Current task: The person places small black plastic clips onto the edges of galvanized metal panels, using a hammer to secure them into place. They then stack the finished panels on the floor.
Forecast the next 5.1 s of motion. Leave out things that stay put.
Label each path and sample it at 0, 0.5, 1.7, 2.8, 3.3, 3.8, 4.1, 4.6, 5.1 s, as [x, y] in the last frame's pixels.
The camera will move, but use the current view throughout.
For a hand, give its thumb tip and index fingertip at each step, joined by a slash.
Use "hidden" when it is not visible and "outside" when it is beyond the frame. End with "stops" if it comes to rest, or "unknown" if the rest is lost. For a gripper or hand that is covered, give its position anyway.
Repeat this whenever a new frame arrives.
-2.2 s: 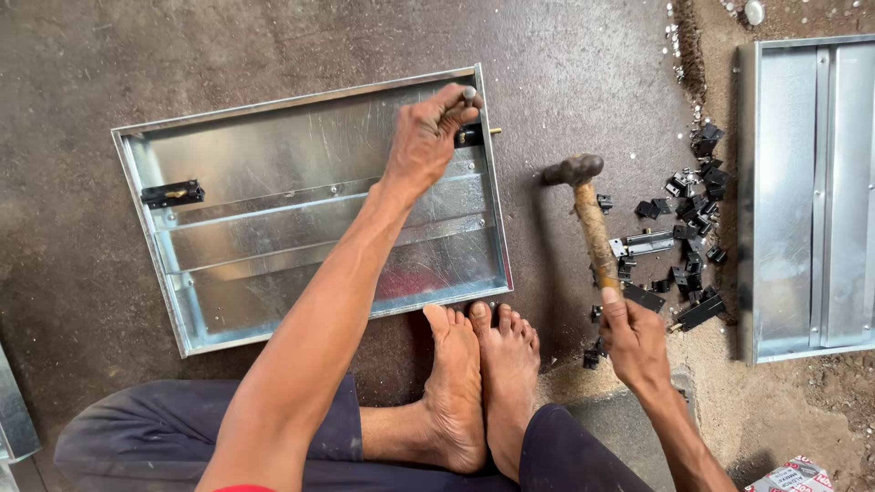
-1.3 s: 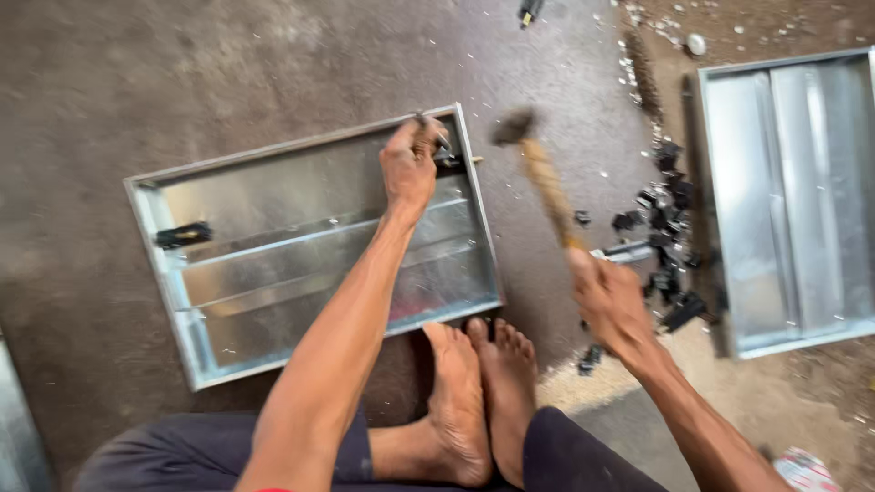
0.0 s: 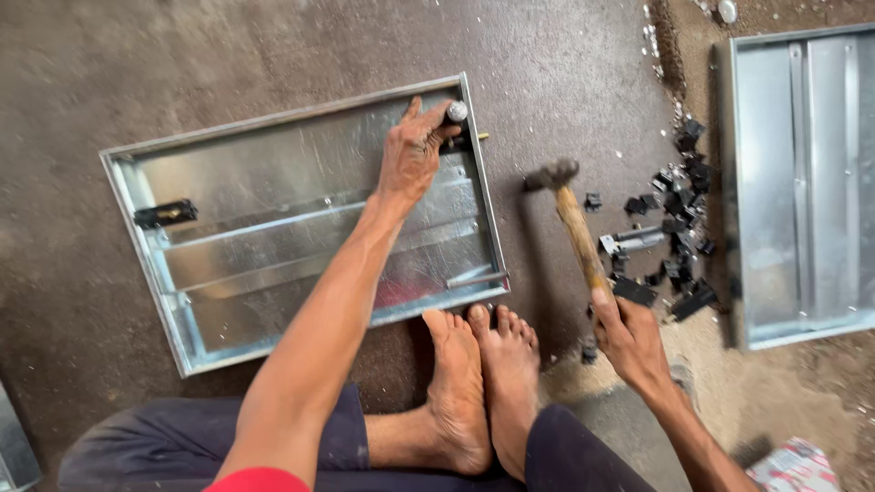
wooden-handled hammer: [577, 232] [519, 183] [599, 251] [599, 251] [599, 251] [599, 251] [603, 243] [548, 220] [532, 212]
galvanized metal panel: [309, 225] [309, 225] [297, 227] [303, 238] [269, 200] [325, 248] [325, 248] [338, 241] [339, 238]
thick steel rivet punch: [455, 115] [459, 125] [532, 300] stops
left hand: [454, 126]/[457, 101] [447, 130]/[458, 110] [430, 154]/[412, 135] [396, 332]/[380, 317] [322, 227]/[289, 237] [419, 339]/[404, 340] [425, 314]/[411, 314] [438, 151]/[401, 88] unknown
right hand: [598, 300]/[598, 337] [555, 250]/[563, 290] [464, 295]/[450, 274] [676, 117]/[677, 123] [465, 171]/[471, 148] [541, 320]/[537, 306] [617, 299]/[643, 288] [570, 290]/[565, 298] [556, 278]/[564, 307]

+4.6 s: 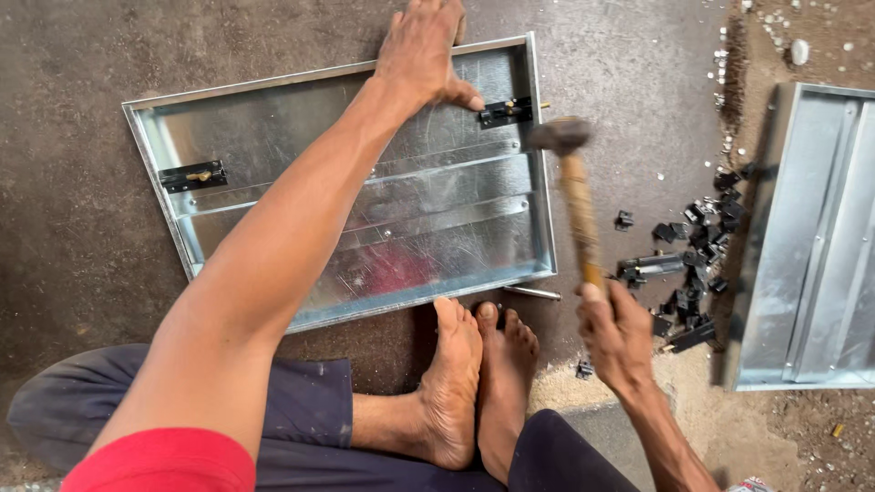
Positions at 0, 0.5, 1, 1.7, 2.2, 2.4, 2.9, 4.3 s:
wooden-handled hammer: [580, 212] [562, 200] [567, 187] [597, 188] [605, 196] [636, 163] [623, 220] [562, 113]
galvanized metal panel: [349, 189] [352, 186] [355, 182] [355, 184] [368, 180] [375, 178] [314, 190] [314, 190]
right hand: [592, 288]/[581, 295] [578, 273]/[574, 303] [576, 267]/[574, 295] [585, 277]/[576, 297] [584, 251]/[575, 280] [632, 267]/[605, 283] [621, 289]/[608, 319] [590, 151]/[579, 156]

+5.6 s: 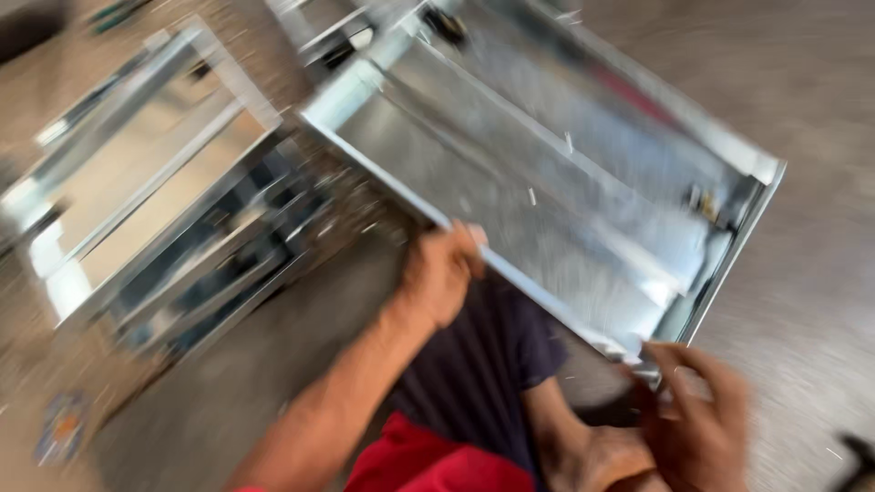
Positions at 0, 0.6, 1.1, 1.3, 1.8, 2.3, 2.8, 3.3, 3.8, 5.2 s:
galvanized metal panel: [547, 171] [76, 172] [128, 192] [128, 192] hidden hidden hidden hidden hidden hidden
galvanized metal panel: hidden hidden hidden hidden outside outside [799, 321] stops
black latch clip with brass pin: hidden hidden hidden hidden hidden hidden hidden outside [698, 345] [644, 338]
left hand: [466, 236]/[464, 245] outside [215, 208]/[204, 224] [281, 229]/[279, 217] [574, 301]/[577, 299] outside/[838, 462] [659, 389]/[658, 362] [689, 454]/[701, 420] [687, 380]/[703, 354] [625, 331]/[633, 331]
right hand: [647, 390]/[652, 358] [584, 361]/[580, 342] [559, 293]/[561, 283] [632, 322]/[635, 315] outside outside outside outside outside outside

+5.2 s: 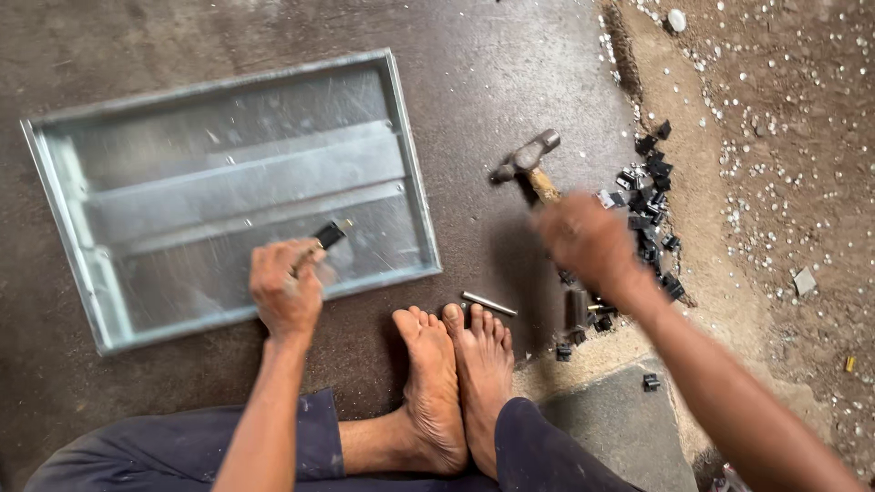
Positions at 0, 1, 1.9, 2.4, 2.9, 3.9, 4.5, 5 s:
wooden-handled hammer: [544, 189] [544, 189] [544, 189] [536, 222] [449, 262] [524, 255] [566, 253] [563, 288]
thin steel punch: [488, 303] [488, 303] [488, 303] [488, 303] [488, 303] hidden [438, 207] [408, 193]
thick steel rivet punch: [576, 309] [576, 309] [576, 309] [576, 309] [576, 309] [576, 309] [576, 309] [510, 268]
black latch clip with brass pin: [325, 236] [413, 221] [420, 213] [419, 213] [417, 218] [425, 223] stops
left hand: [312, 250]/[312, 246] [404, 231]/[405, 220] [407, 229]/[401, 215] [410, 231]/[404, 218] [408, 228]/[402, 221] [489, 327]/[505, 312] [440, 216]/[447, 197] [429, 204]/[433, 200]
right hand: [543, 216]/[556, 225] [477, 198]/[465, 189] [436, 228]/[447, 222] [567, 252]/[598, 242] [510, 301]/[518, 322] [567, 298]/[573, 334] [608, 315]/[598, 344] [592, 340]/[588, 365]

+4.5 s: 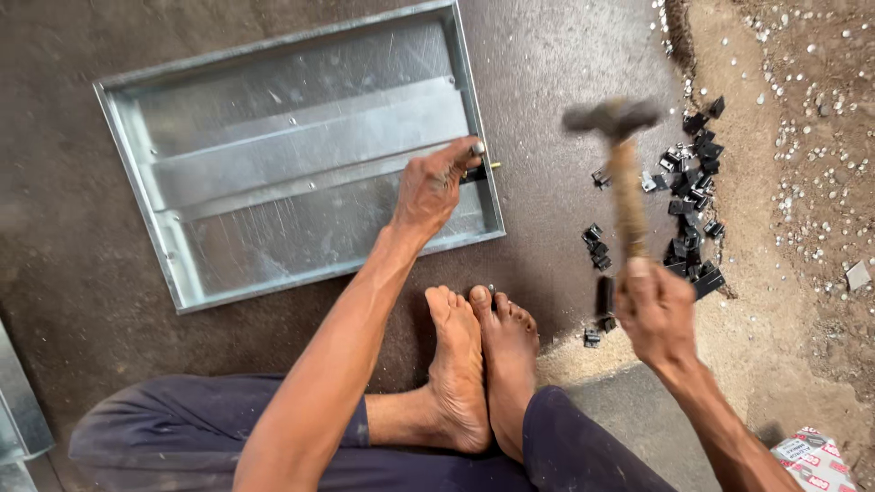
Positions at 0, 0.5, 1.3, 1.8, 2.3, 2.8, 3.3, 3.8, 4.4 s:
wooden-handled hammer: [628, 198] [612, 233] [630, 252] [631, 195] [683, 216] [580, 279] [643, 264] stops
galvanized metal panel: [304, 157] [304, 157] [304, 157] [304, 157] [304, 157] [304, 157] [304, 157] [304, 157] [298, 116]
thin steel punch: [474, 150] [444, 131] [615, 259] stops
thick steel rivet punch: [604, 297] [543, 235] [461, 151] [451, 148] [458, 145] [480, 191] [566, 312] stops
black latch clip with brass pin: [472, 172] [472, 172] [472, 172] [472, 172] [472, 172] [472, 172] [472, 172] [472, 172] [502, 42]
left hand: [473, 161]/[482, 141] [465, 147]/[469, 143] [473, 176]/[478, 148] [442, 160]/[453, 135] [447, 156]/[452, 131] [465, 183]/[459, 169] [479, 244]/[436, 157] [484, 248]/[447, 167] [472, 141]/[437, 129]
right hand: [642, 270]/[626, 300] [621, 294]/[611, 320] [642, 319]/[629, 341] [634, 287]/[612, 297] [626, 267]/[599, 277] [595, 323]/[608, 333] [668, 127]/[669, 131] [721, 133]/[714, 140] [479, 166]/[491, 125]

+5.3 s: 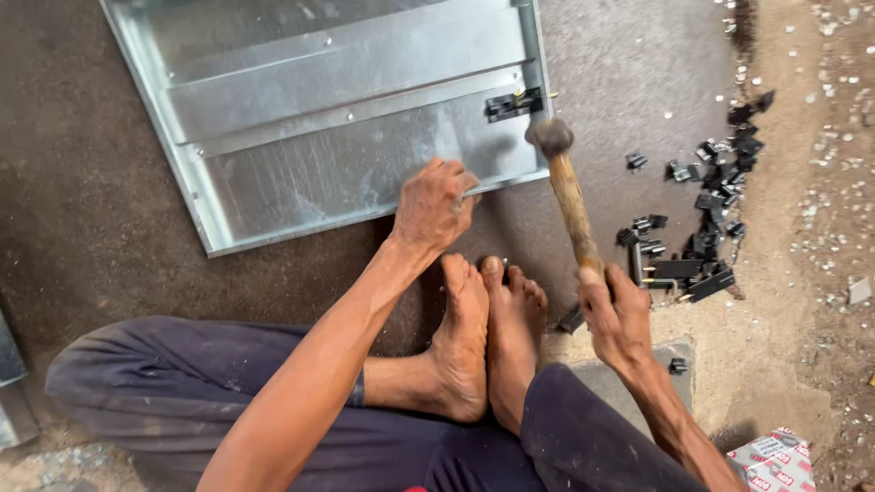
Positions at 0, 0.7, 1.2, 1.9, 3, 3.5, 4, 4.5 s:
wooden-handled hammer: [570, 205] [573, 181] [554, 180] [698, 193] [601, 222] [673, 186] stops
galvanized metal panel: [335, 96] [330, 94] [315, 93] [316, 91] [292, 62] outside outside outside
black latch clip with brass pin: [513, 105] [513, 105] [513, 105] [509, 92] [498, 71] hidden hidden hidden
left hand: [476, 191]/[474, 184] [478, 190]/[473, 180] [483, 168]/[472, 160] [482, 80]/[452, 66] [484, 72]/[449, 49] [401, 79]/[324, 28] [605, 169]/[542, 17] [571, 144]/[482, 5]
right hand: [593, 272]/[590, 286] [588, 249]/[581, 275] [577, 249]/[569, 277] [596, 243]/[580, 256] [607, 272]/[624, 268] [556, 175]/[592, 70] [534, 155]/[523, 83] [526, 155]/[531, 104]

